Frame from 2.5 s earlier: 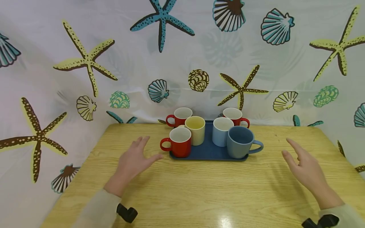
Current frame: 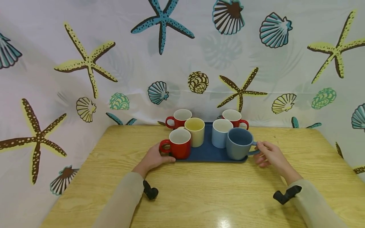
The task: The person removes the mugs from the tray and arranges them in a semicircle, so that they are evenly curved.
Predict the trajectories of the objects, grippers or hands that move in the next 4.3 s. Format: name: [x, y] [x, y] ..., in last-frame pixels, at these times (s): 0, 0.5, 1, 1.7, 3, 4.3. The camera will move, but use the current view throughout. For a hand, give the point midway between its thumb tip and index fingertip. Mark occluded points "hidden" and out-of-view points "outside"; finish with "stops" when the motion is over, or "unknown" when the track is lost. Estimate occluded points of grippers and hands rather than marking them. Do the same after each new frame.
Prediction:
large gray-blue mug: [240, 144] [240, 144] [239, 143] [242, 144] [255, 162] [264, 198]
right hand: [240, 142] [239, 143] [240, 144] [243, 146] [259, 163] [269, 193]

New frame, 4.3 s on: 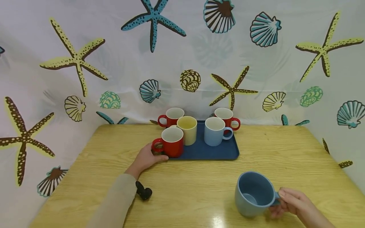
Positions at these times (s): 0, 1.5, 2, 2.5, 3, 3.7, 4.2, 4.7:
large gray-blue mug: [254, 194] hidden [258, 211] stops

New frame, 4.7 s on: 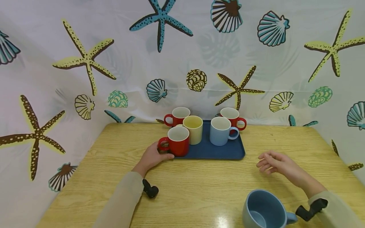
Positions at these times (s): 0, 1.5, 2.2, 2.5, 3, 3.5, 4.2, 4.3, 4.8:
right hand: [244, 152] [232, 135] [227, 130] [226, 128] [222, 125] [218, 127] stops

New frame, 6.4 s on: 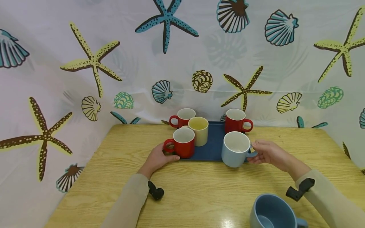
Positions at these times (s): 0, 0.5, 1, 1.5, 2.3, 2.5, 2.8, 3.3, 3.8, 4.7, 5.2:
light blue mug with white interior: [236, 149] [238, 162] [241, 176] [246, 185] [247, 189] stops
right hand: [235, 144] [238, 155] [241, 166] [246, 174] [249, 178] [249, 179] [248, 179] [254, 171] [256, 167] [250, 153] [246, 147]

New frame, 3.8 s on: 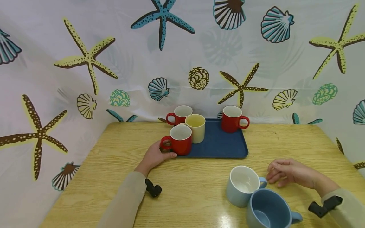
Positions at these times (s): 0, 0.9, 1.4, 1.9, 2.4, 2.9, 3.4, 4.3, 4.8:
right hand: [252, 163] [246, 149] [243, 143] [239, 135] [237, 128] [237, 122] [233, 119] [229, 119] [229, 119]

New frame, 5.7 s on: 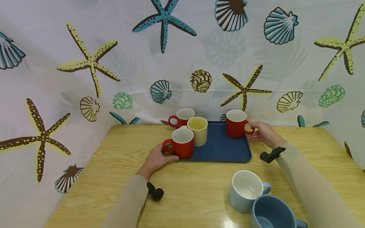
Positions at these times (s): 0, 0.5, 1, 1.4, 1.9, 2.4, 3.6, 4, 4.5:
red mug with white interior: [236, 124] [240, 126] [238, 133] [237, 137] [234, 144] [233, 151] [224, 169] [221, 171] [219, 174]
right hand: [233, 123] [236, 126] [238, 131] [236, 135] [234, 140] [233, 145] [226, 156] [223, 158] [220, 160]

